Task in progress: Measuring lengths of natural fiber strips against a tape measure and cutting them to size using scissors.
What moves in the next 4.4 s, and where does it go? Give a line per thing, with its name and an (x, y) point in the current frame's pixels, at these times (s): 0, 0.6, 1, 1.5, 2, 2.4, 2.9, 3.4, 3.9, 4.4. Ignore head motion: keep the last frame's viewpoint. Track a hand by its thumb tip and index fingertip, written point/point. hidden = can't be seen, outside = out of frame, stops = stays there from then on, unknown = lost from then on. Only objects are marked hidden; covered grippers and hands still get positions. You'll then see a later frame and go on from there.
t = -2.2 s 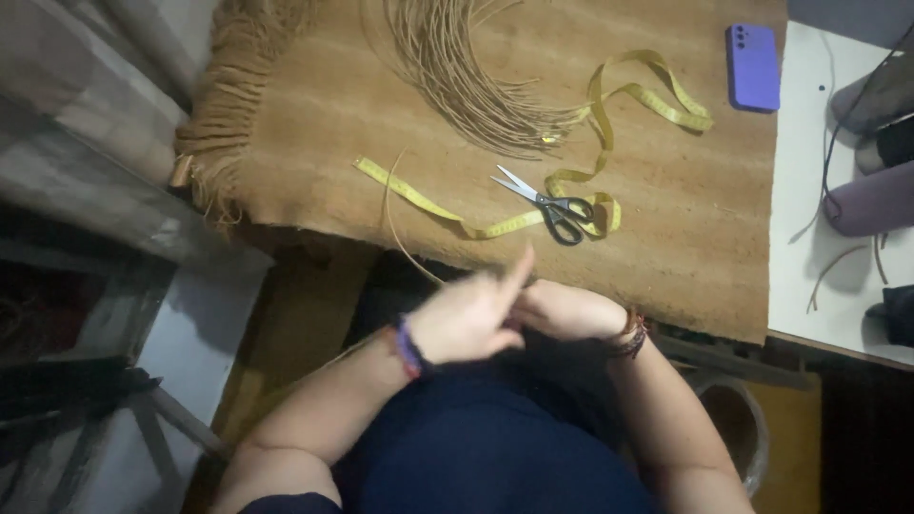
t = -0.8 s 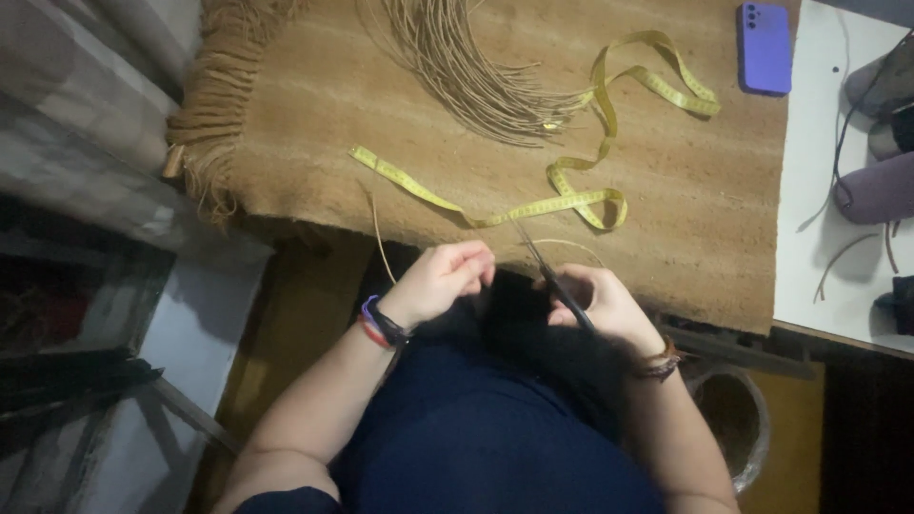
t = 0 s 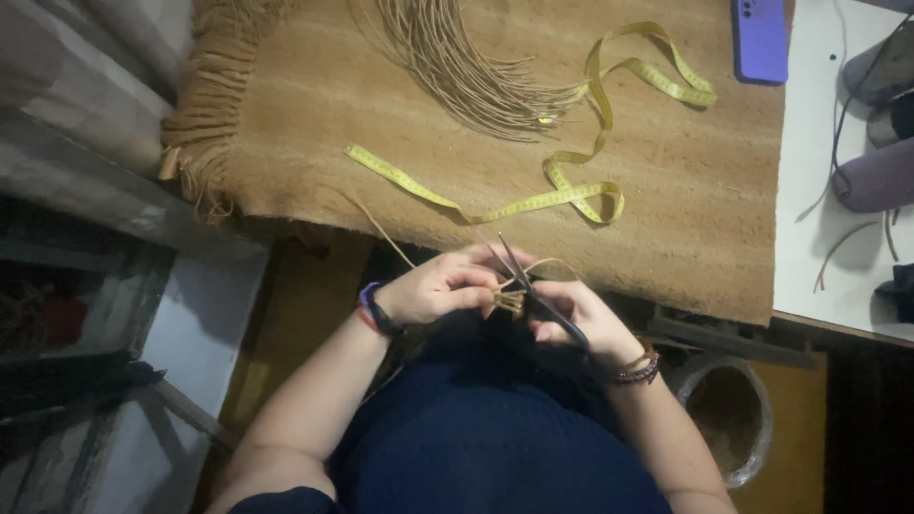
black-handled scissors: (530, 288) (559, 187) (550, 184) (550, 184) (550, 184) (550, 184) (550, 184) (553, 183) (634, 159) (545, 285)
small bundle of tan fiber strips: (471, 296) (466, 284) (458, 283) (501, 251) (481, 225) (442, 228) (441, 303) (426, 293) (414, 281) (427, 286)
long tan fiber cord: (560, 263) (589, 293) (549, 269) (608, 308) (492, 330) (492, 275) (658, 332) (562, 237) (596, 237) (610, 278)
left hand: (499, 297)/(491, 316) (507, 272)/(507, 294) (477, 212)/(486, 213) (503, 221)/(520, 226) (431, 123)/(450, 123) (267, 101)/(280, 92) (514, 321)/(527, 259) (503, 265)/(500, 272) (478, 247)/(482, 266) (495, 271)/(485, 293)
right hand: (524, 341)/(519, 315) (567, 224)/(582, 175) (548, 265)/(535, 287) (509, 261)/(514, 278) (497, 254)/(483, 277) (508, 284)/(510, 305) (505, 313)/(525, 317) (579, 215)/(575, 174) (608, 207)/(623, 162) (533, 333)/(524, 297)

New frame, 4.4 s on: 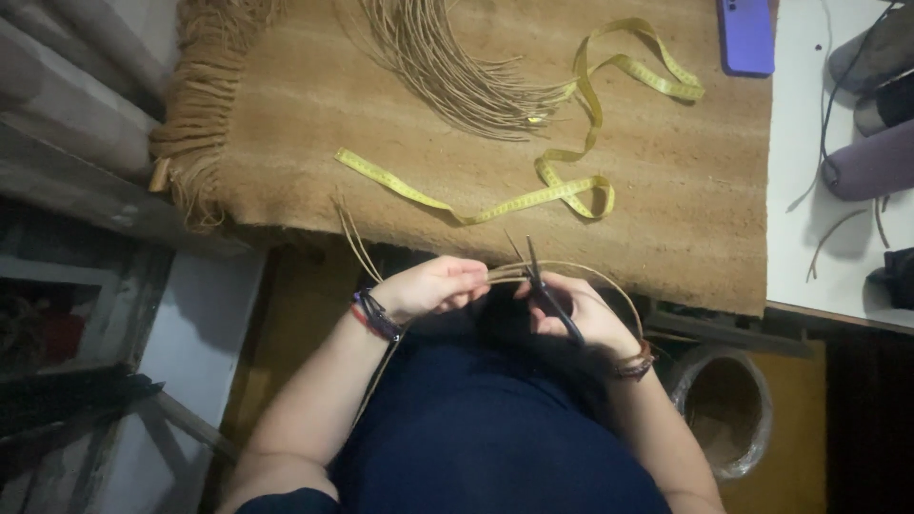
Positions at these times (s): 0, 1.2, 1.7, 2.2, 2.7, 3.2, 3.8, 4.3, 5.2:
black-handled scissors: (538, 286) (564, 230) (541, 184) (541, 184) (541, 184) (541, 184) (541, 184) (541, 184) (553, 274)
small bundle of tan fiber strips: (421, 290) (435, 298) (438, 293) (490, 264) (490, 241) (440, 218) (426, 300) (409, 285) (391, 294)
long tan fiber cord: (603, 277) (537, 250) (573, 289) (605, 323) (613, 324) (482, 259) (533, 248) (575, 239) (588, 249)
left hand: (489, 273)/(479, 295) (488, 292)/(483, 312) (473, 260)/(492, 219) (490, 211)/(503, 214) (493, 212)/(505, 220) (312, 114)/(337, 107) (518, 311)/(526, 248) (496, 247)/(490, 256) (468, 242)/(473, 263)
right hand: (529, 334)/(519, 298) (534, 263)/(554, 245) (535, 246)/(530, 277) (504, 255)/(514, 273) (496, 252)/(498, 257) (499, 275)/(503, 297) (500, 318)/(516, 321) (575, 200)/(593, 176) (546, 321)/(541, 291)

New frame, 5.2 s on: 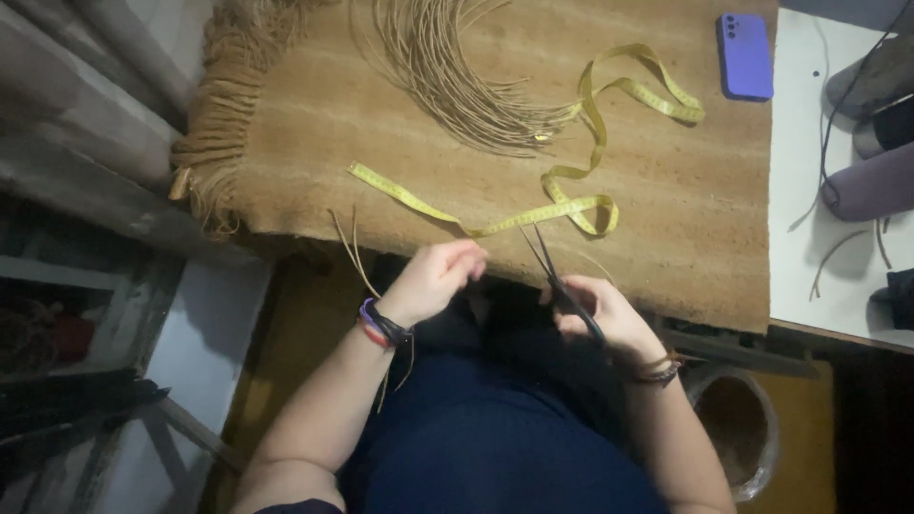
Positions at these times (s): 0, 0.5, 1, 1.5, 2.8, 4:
black-handled scissors: (557, 286) (532, 289) (523, 288) (565, 214) (547, 189) (590, 210)
small bundle of tan fiber strips: (400, 303) (427, 297) (440, 307) (432, 319) (410, 86) (446, 87)
long tan fiber cord: (591, 261) (590, 273) (560, 262) (604, 313) (626, 222) hidden
left hand: (475, 254)/(480, 274) (497, 275)/(482, 304) (503, 311)/(496, 333) (494, 291)/(490, 312) (452, 133)/(463, 142) (458, 125)/(466, 87)
right hand: (551, 331)/(546, 303) (518, 327)/(521, 303) (529, 335)/(495, 307) (562, 247)/(572, 206) (632, 233)/(600, 226) (579, 233)/(591, 194)

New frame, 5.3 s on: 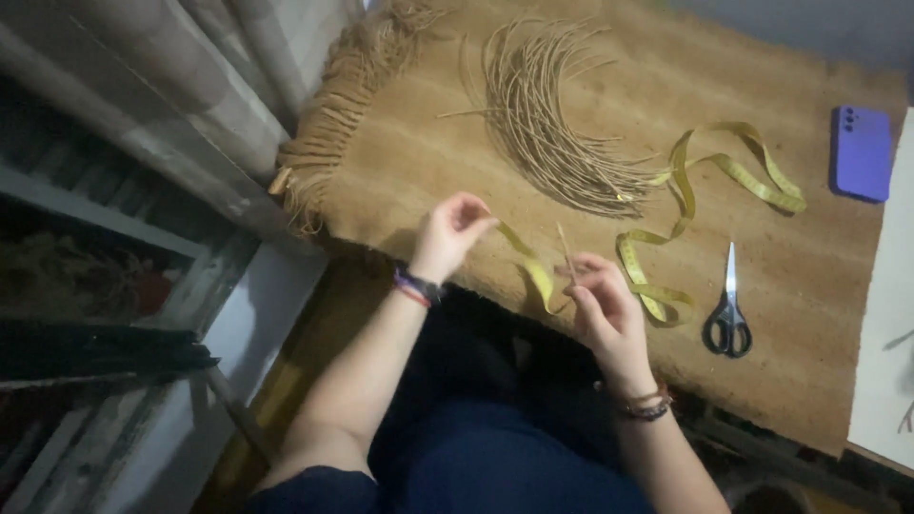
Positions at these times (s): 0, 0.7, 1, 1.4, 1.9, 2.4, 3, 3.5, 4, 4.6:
yellow tape measure: (653, 306) (644, 306) (648, 307) (637, 274) (652, 283) (679, 302) (710, 308) (725, 311) (720, 280) (720, 280)
long tan fiber cord: (570, 264) (537, 281) (531, 273) (515, 242) (502, 240) (505, 249) (513, 251) (520, 250) (598, 273) (546, 246)
left hand: (494, 222)/(486, 209) (524, 255)/(523, 244) (512, 239)/(510, 234) (436, 187)/(433, 185) (382, 169)/(377, 170) (371, 171)/(370, 170) (374, 170)/(371, 172) (381, 172)/(376, 175) (572, 247)/(560, 213) (659, 304)/(650, 293)
right hand: (576, 286)/(569, 292) (539, 299)/(537, 303) (545, 300)/(546, 312) (594, 315)/(587, 312) (630, 325)/(625, 308) (648, 332)/(646, 326) (667, 335)/(662, 334) (679, 332)/(670, 329) (649, 324)/(645, 320) (656, 312)/(659, 312)

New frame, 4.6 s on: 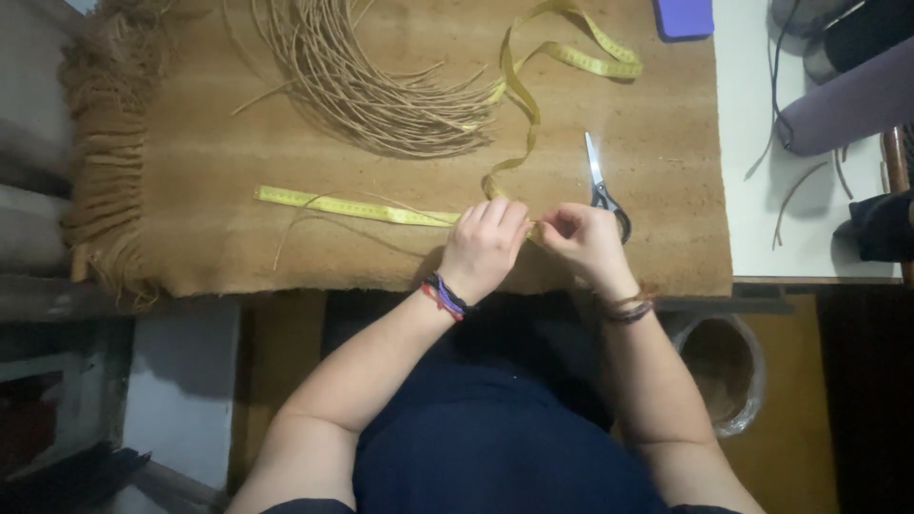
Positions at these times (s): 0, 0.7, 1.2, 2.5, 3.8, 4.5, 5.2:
black-handled scissors: (600, 190) (605, 199) (527, 345) (483, 215) (470, 215) stops
long tan fiber cord: (407, 208) (578, 238) (546, 272) (515, 365) (601, 421) (441, 310) (495, 293)
few thin tan fiber strips: hidden hidden hidden (338, 432) (449, 279) (337, 269) (481, 298)
left hand: (531, 226)/(520, 218) (527, 225)/(521, 223) (472, 277)/(470, 282) (422, 335)/(436, 355) (461, 291)/(465, 280) (192, 226)/(195, 205) (476, 308)/(484, 319)
right hand: (540, 228)/(544, 227) (608, 234)/(627, 218) (529, 415)/(517, 360) (497, 260)/(505, 214) (457, 308)/(447, 325) (494, 324)/(488, 331) (508, 272)/(509, 274)

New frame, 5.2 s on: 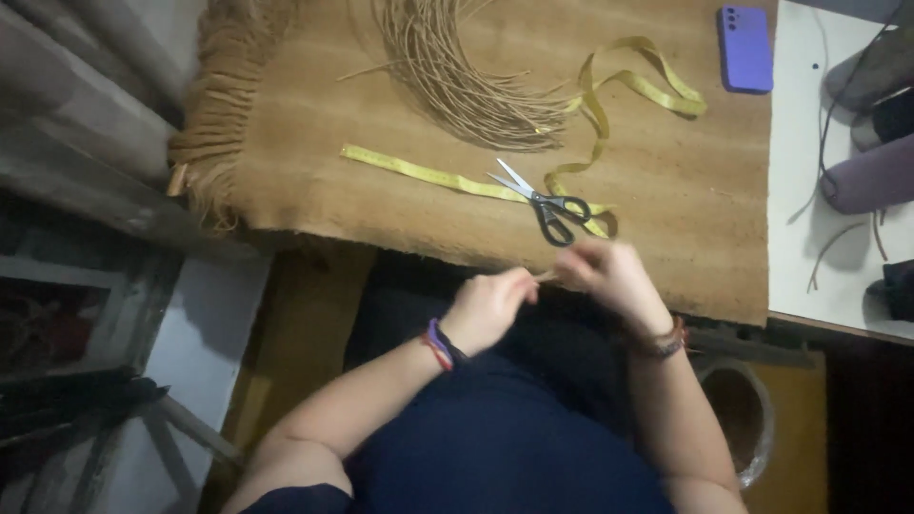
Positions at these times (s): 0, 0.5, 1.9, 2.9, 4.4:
black-handled scissors: (537, 200) (544, 205) (540, 296) (547, 192) (547, 192)
long tan fiber cord: (547, 277) (555, 251) (601, 254) hidden (488, 260)
few thin tan fiber strips: (533, 280) (477, 264) (471, 309) (416, 362) (408, 193)
left hand: (530, 285)/(533, 299) (482, 265)/(485, 285) (502, 314)/(502, 335) (457, 227)/(472, 217) (301, 131)/(306, 119)
right hand: (562, 261)/(561, 264) (558, 238)/(571, 216) (535, 349)/(523, 320) (556, 254)/(542, 269) (523, 288)/(516, 307)

